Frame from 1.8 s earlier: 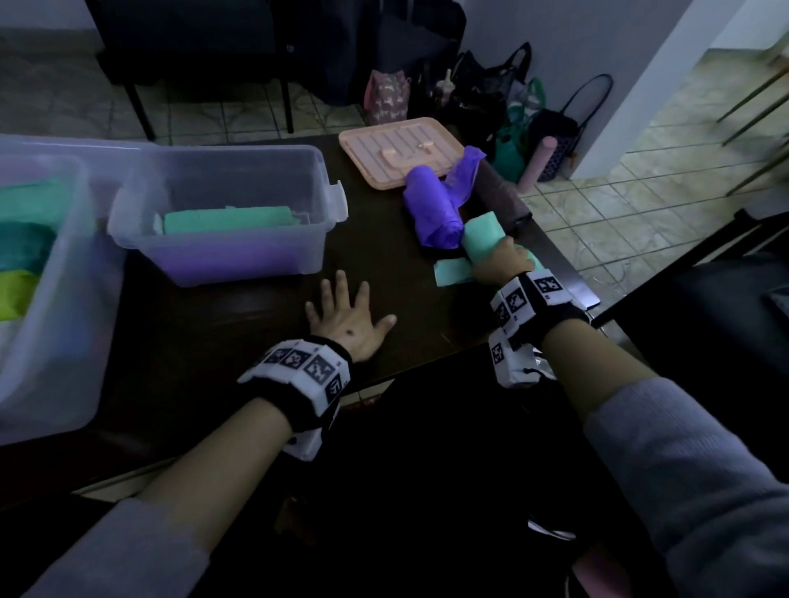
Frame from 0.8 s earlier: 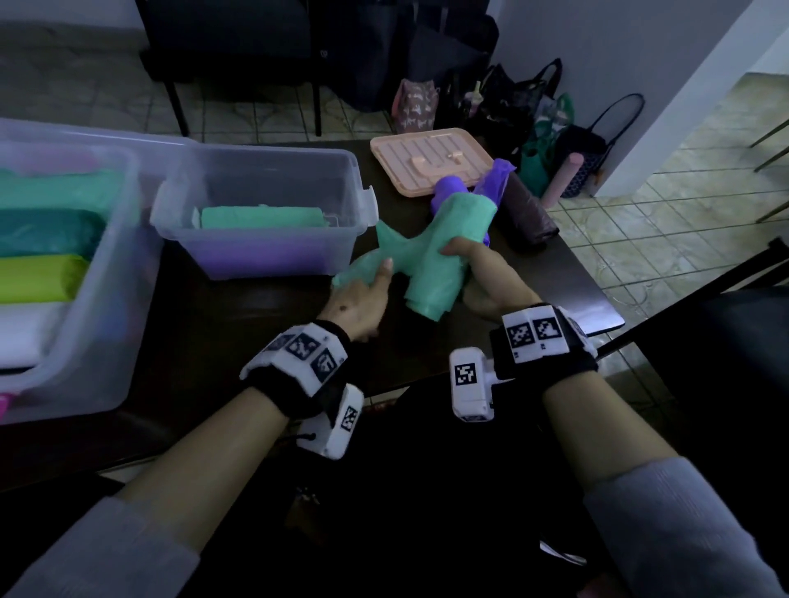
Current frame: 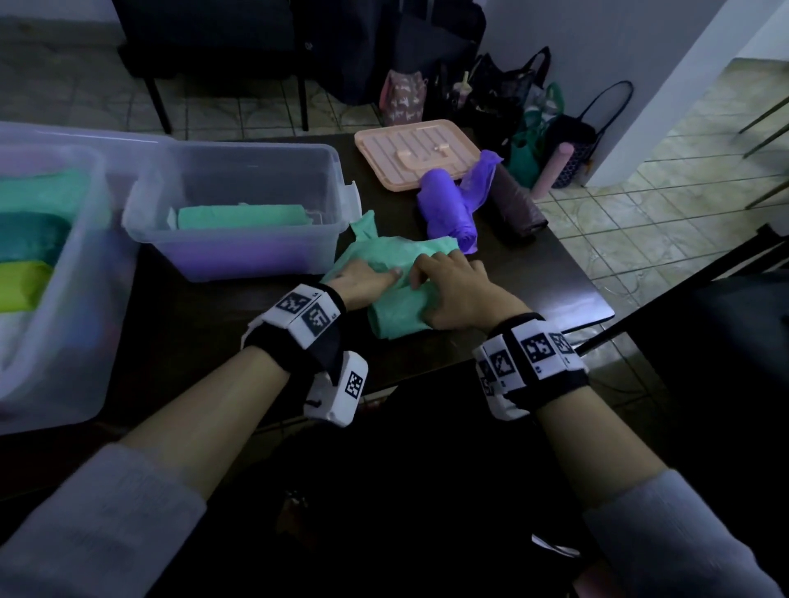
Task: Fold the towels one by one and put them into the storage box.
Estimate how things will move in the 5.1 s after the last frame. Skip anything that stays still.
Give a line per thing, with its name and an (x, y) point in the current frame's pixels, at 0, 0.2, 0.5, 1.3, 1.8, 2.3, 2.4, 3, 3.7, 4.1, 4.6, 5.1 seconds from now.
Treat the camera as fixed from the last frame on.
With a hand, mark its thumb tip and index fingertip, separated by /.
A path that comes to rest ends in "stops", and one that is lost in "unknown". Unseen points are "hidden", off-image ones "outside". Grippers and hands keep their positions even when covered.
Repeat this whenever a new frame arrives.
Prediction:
mint green rolled towel: (402, 281) (407, 294) (436, 274) (429, 282) (418, 285) (419, 287) (418, 286) (410, 298) (409, 297) (408, 284) (399, 303) (404, 311)
left hand: (405, 266)/(384, 276) (414, 275)/(395, 271) (443, 228)/(421, 222) (419, 282)/(407, 257) (407, 284)/(390, 244) (403, 286)/(389, 244) (406, 286)/(389, 244) (413, 277)/(418, 269) (399, 323)/(400, 289) (399, 301)/(403, 258) (387, 318)/(397, 291) (387, 304)/(396, 279)
right hand: (426, 312)/(411, 284) (428, 334)/(411, 296) (426, 352)/(403, 311) (419, 358)/(404, 308) (411, 357)/(383, 298) (410, 359)/(403, 309) (410, 359)/(405, 311) (407, 324)/(404, 301) (402, 292)/(417, 276) (421, 322)/(406, 270) (400, 335)/(405, 296) (402, 317)/(409, 302)

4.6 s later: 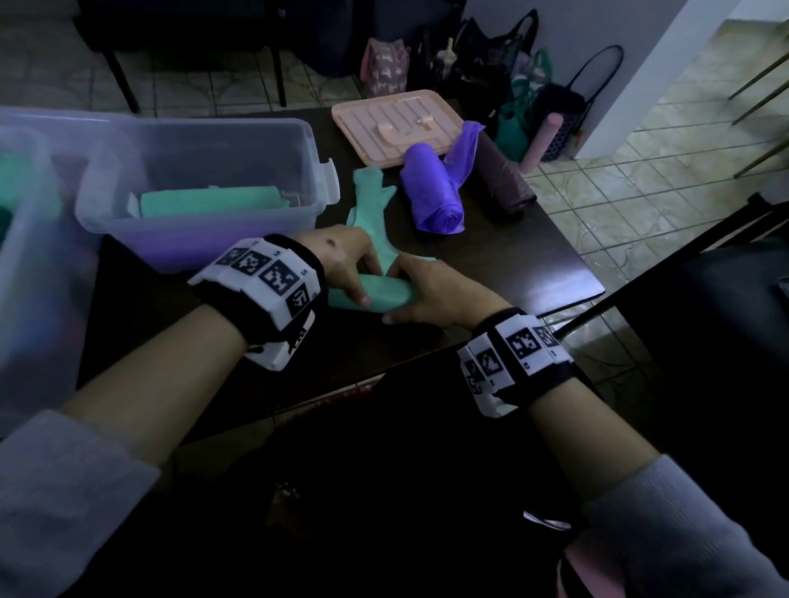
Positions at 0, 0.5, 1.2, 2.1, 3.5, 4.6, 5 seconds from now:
mint green rolled towel: (382, 289) (388, 297) (376, 293) (378, 285) (354, 286) (199, 214) (187, 188)
left hand: (371, 305)/(381, 275) (370, 290)/(379, 263) (363, 308)/(372, 274) (366, 275)/(358, 277) (326, 266)/(312, 264) (105, 248)/(127, 251) (93, 250)/(123, 251)
right hand: (385, 322)/(389, 280) (386, 303)/(393, 287) (379, 326)/(379, 274) (380, 276)/(379, 266) (345, 315)/(343, 270) (152, 214)/(180, 190) (163, 198)/(164, 159)

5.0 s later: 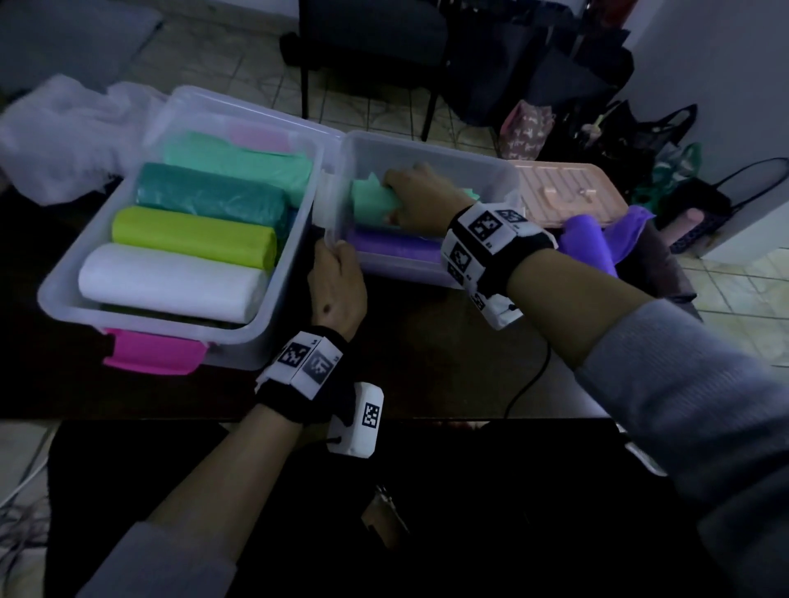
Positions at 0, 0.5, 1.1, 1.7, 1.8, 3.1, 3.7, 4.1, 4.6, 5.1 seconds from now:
mint green rolled towel: (385, 205) (381, 208) (397, 217) stops
purple rolled towel: (594, 242) (594, 242) (594, 242) (589, 256) (589, 257) (553, 305) (554, 310) (569, 321) (566, 313) (550, 305)
left hand: (330, 242)/(341, 247) (337, 246)/(356, 257) (343, 219)/(340, 235) (526, 338)/(499, 300) (529, 344)/(501, 305) (528, 352)/(502, 307) (506, 325)/(488, 292) (524, 331)/(555, 277) (547, 311)/(541, 303) (531, 282)/(517, 281)
right hand: (383, 213)/(389, 181) (376, 223)/(378, 191) (421, 198)/(422, 178) (614, 253)/(617, 259) (604, 255)/(615, 265) (555, 296)/(564, 289) (542, 307)/(548, 300) (564, 294)/(550, 278) (631, 269)/(611, 269) (600, 301)/(599, 293)

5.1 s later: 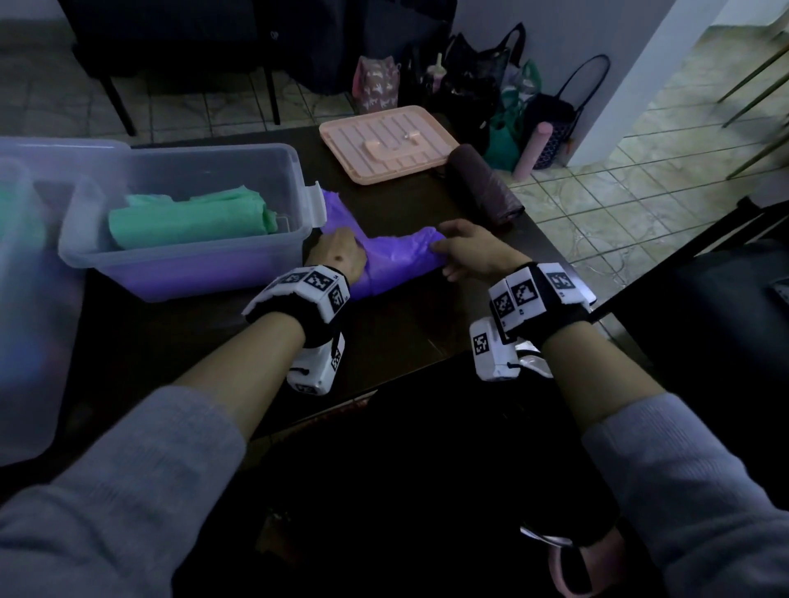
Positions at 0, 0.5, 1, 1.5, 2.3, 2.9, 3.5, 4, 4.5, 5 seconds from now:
purple rolled towel: (391, 260) (401, 273) (399, 270) (386, 279) (395, 279) (382, 302) (381, 304) (385, 304) (378, 287) (376, 282)
left hand: (353, 245)/(347, 248) (379, 271)/(417, 257) (366, 208)/(365, 218) (378, 246)/(356, 249) (366, 191)/(346, 185) (398, 281)/(374, 238) (389, 281)/(374, 235) (385, 272)/(390, 264) (371, 310)/(380, 275) (366, 286)/(371, 262)
right hand: (429, 242)/(433, 234) (433, 253)/(422, 246) (438, 246)/(436, 248) (416, 301)/(391, 268) (412, 347)/(383, 302) (408, 349)/(372, 300) (398, 354)/(386, 307) (395, 324)/(393, 297) (383, 300)/(394, 272) (401, 313)/(394, 269)

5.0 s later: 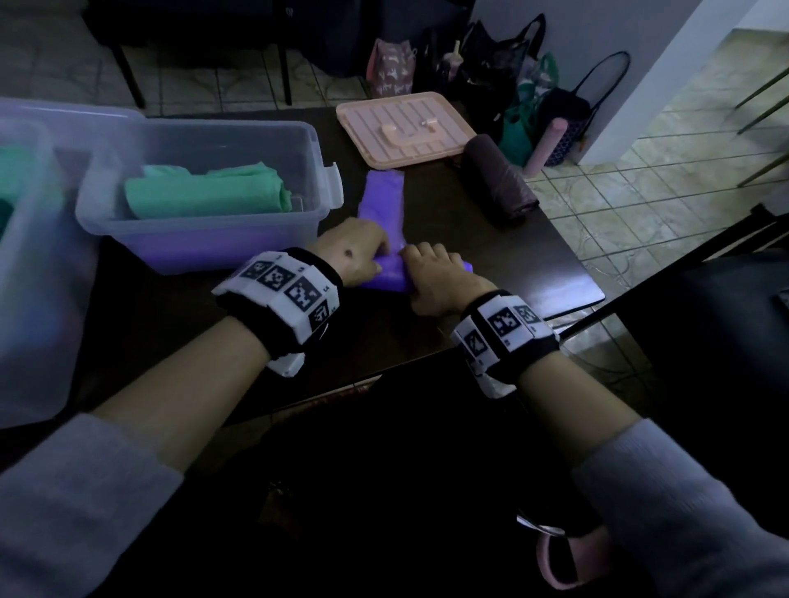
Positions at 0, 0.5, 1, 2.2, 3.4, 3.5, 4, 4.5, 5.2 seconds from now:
purple rolled towel: (391, 266) (386, 286) (385, 270) (388, 268) (365, 286) (355, 270) (189, 125) (175, 152) (177, 157)
left hand: (379, 270)/(385, 247) (370, 308)/(377, 271) (368, 297)/(380, 254) (368, 287)/(372, 250) (287, 243)/(261, 259) (209, 213)/(177, 248) (172, 243)/(121, 237) (173, 253)/(112, 242) (172, 253)/(112, 241)
right hand: (411, 300)/(406, 255) (382, 321)/(390, 270) (382, 287)/(387, 261) (392, 285)/(386, 253) (352, 319)/(358, 276) (338, 303)/(344, 259) (157, 172)/(172, 103) (131, 179)/(140, 121) (172, 171)/(134, 132)

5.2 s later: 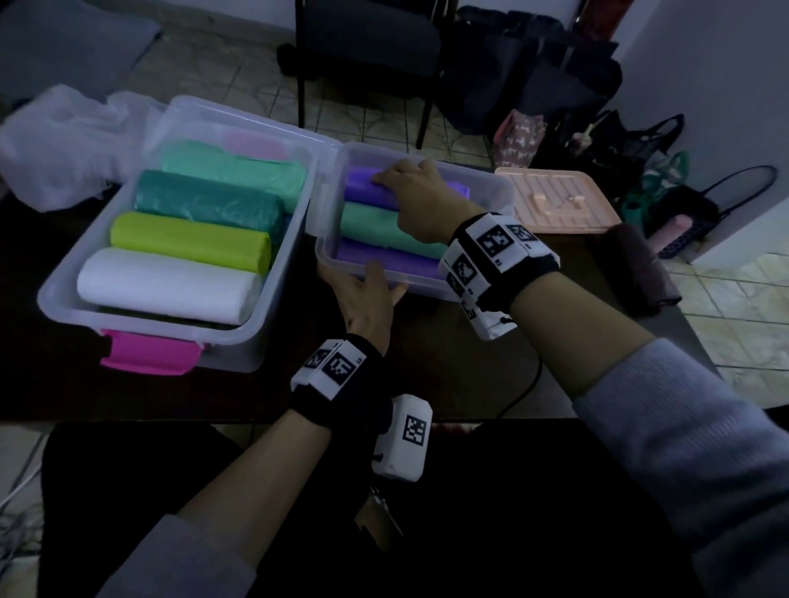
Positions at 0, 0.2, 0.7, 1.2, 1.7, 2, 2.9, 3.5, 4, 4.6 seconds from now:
dark brown rolled towel: (640, 268) (640, 268) (640, 268) (640, 268) (640, 252) (637, 251) (554, 274) (534, 322) (540, 343) (529, 341)
left hand: (376, 267)/(331, 245) (377, 264)/(329, 242) (379, 240)/(332, 227) (440, 269)/(430, 276) (572, 333)/(552, 289) (560, 349)/(539, 300) (521, 302)/(514, 275) (559, 283)/(521, 288) (619, 211)/(545, 199) (547, 321)/(541, 278)
right hand: (398, 205)/(376, 169) (419, 191)/(416, 154) (481, 245)/(500, 202) (506, 221)/(519, 210) (643, 268)/(664, 259) (649, 262)/(662, 264) (580, 324)/(587, 279) (544, 381)/(540, 327) (549, 397)/(531, 338) (548, 395)/(537, 336)

